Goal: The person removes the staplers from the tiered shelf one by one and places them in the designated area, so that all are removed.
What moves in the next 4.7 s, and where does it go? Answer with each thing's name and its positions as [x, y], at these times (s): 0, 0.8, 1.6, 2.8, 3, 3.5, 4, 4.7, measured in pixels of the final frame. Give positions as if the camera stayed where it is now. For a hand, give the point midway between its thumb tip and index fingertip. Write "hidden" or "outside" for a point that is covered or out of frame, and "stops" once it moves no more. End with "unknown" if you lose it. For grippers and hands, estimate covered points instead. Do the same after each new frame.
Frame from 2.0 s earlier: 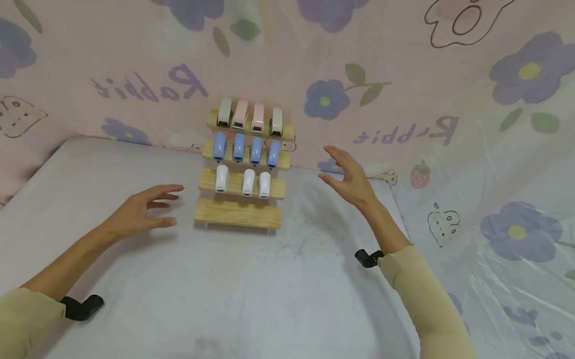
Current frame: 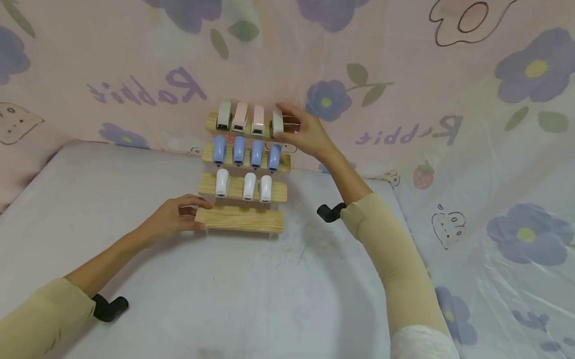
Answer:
gray-green mini stapler: [278, 123] [283, 125] [304, 131] [309, 160] [308, 163] [306, 170] [303, 176] [301, 179]
right hand: [278, 119] [282, 122] [304, 129] [311, 159] [311, 162] [308, 168] [305, 174] [303, 177]

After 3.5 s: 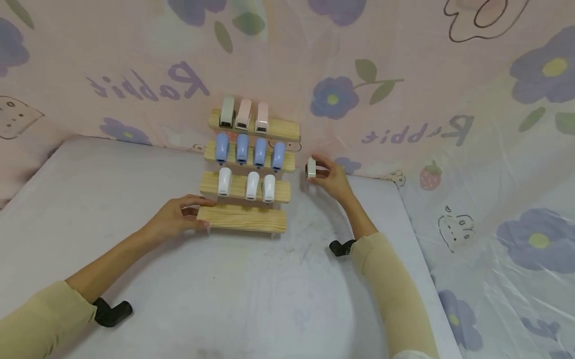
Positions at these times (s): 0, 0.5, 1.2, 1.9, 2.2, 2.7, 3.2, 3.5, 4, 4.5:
right hand: [313, 167] [309, 173] [307, 176] [309, 173] [314, 166] [318, 156] [323, 141] [320, 135] [307, 126] [293, 120]

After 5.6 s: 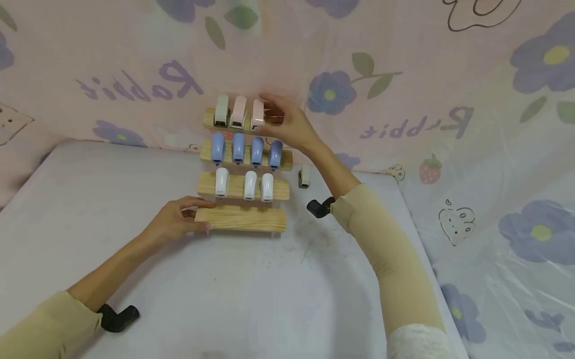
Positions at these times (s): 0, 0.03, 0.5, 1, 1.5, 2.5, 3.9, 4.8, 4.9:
pink mini stapler: [258, 115] [257, 114] [258, 114] [266, 119] [283, 120] [304, 125] [326, 162] [317, 172] [316, 173]
right hand: [259, 111] [259, 111] [258, 112] [267, 114] [286, 118] [306, 123] [328, 159] [320, 171] [319, 172]

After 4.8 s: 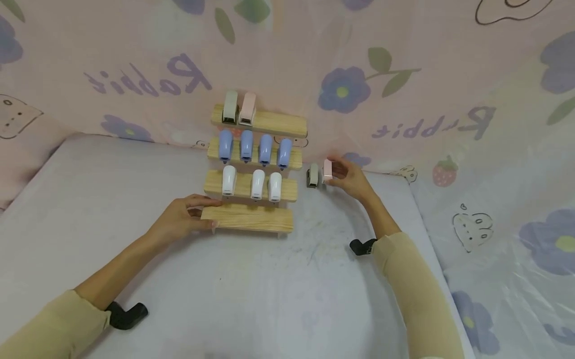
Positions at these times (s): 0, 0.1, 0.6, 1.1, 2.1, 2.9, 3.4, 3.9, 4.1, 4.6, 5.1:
right hand: [330, 171] [329, 172] [326, 175] [326, 176] [334, 158] [324, 134] [309, 120] [289, 110] [276, 107] [260, 104] [249, 102]

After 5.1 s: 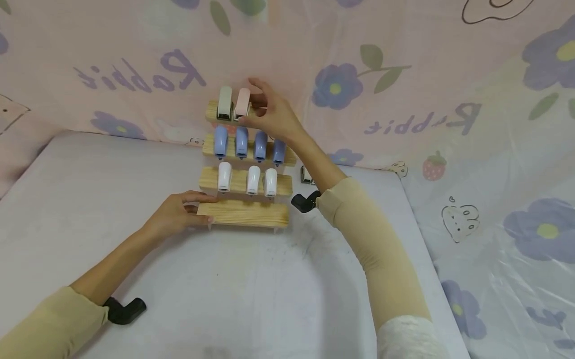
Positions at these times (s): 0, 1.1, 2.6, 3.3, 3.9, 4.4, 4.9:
pink mini stapler: [242, 104] [268, 109] [321, 128] [333, 150] [332, 165] [329, 172] [327, 175]
right hand: [243, 99] [267, 104] [322, 125] [337, 148] [334, 163] [330, 171] [329, 173]

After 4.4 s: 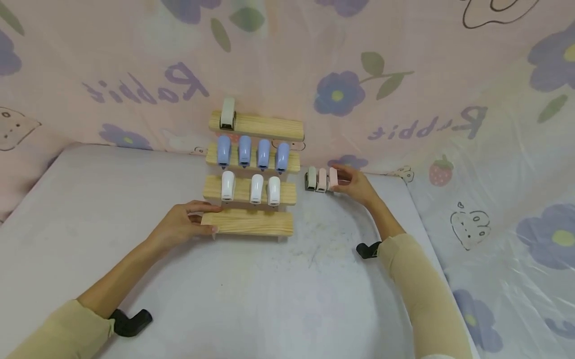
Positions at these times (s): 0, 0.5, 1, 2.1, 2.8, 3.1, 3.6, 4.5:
right hand: [334, 177] [333, 179] [333, 179] [333, 156] [317, 135] [302, 128] [277, 119] [239, 109]

